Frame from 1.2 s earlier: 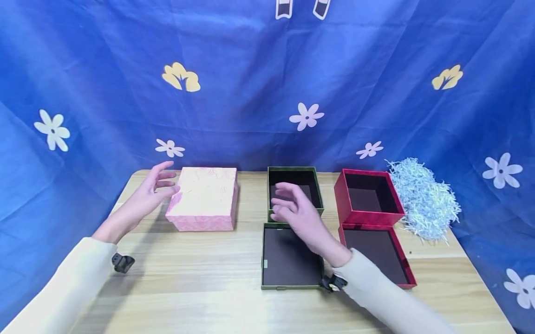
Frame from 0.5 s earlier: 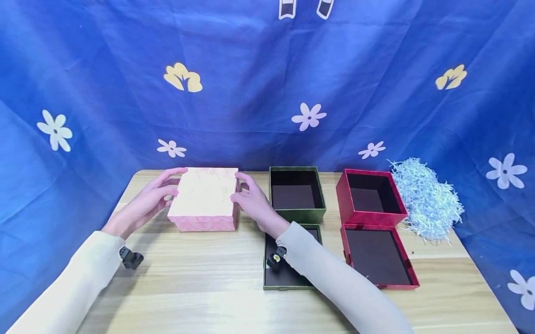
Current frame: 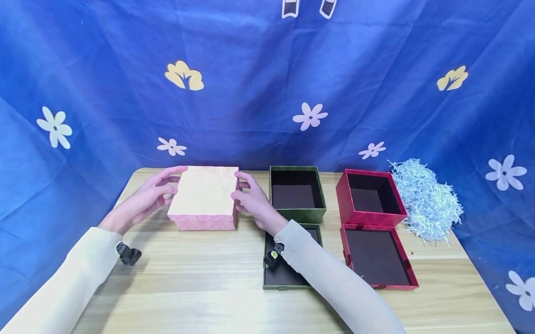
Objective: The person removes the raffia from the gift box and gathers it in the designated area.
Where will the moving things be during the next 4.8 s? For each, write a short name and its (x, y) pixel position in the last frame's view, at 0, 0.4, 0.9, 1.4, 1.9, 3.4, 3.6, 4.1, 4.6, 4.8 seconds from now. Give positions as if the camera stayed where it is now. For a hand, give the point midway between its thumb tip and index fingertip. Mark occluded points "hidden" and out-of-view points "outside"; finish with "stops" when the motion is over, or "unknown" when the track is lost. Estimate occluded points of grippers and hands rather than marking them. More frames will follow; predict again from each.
pink gift box lid: (205, 192) (205, 191) (202, 186) (195, 188) (194, 187) (192, 256) (193, 257) (197, 261) stops
left hand: (169, 179) (169, 178) (163, 173) (149, 189) (143, 194) (138, 261) (142, 261) (148, 266) (149, 264) (148, 260)
right hand: (217, 185) (217, 184) (219, 178) (213, 189) (215, 193) (209, 261) (210, 260) (209, 265) (209, 259) (208, 251)

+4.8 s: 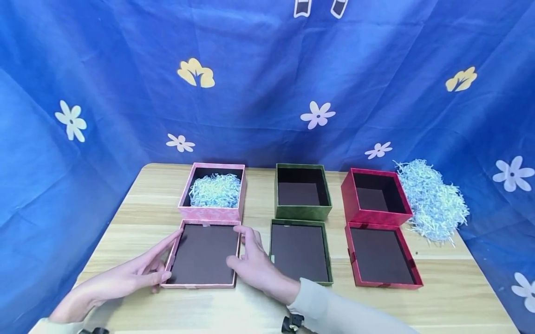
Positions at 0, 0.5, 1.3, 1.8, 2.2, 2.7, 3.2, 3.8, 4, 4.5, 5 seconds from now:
bunch of light blue raffia: (215, 191) (215, 191) (215, 191) (199, 191) (198, 193) (197, 189) (203, 185) (216, 174) (230, 172) (270, 175) (330, 176)
left hand: (157, 252) (153, 223) (172, 183) (181, 180) stops
right hand: (215, 244) (212, 212) (187, 184) (185, 191) (183, 193) (182, 190) (190, 178) (205, 159) (222, 153) (258, 162) (322, 164)

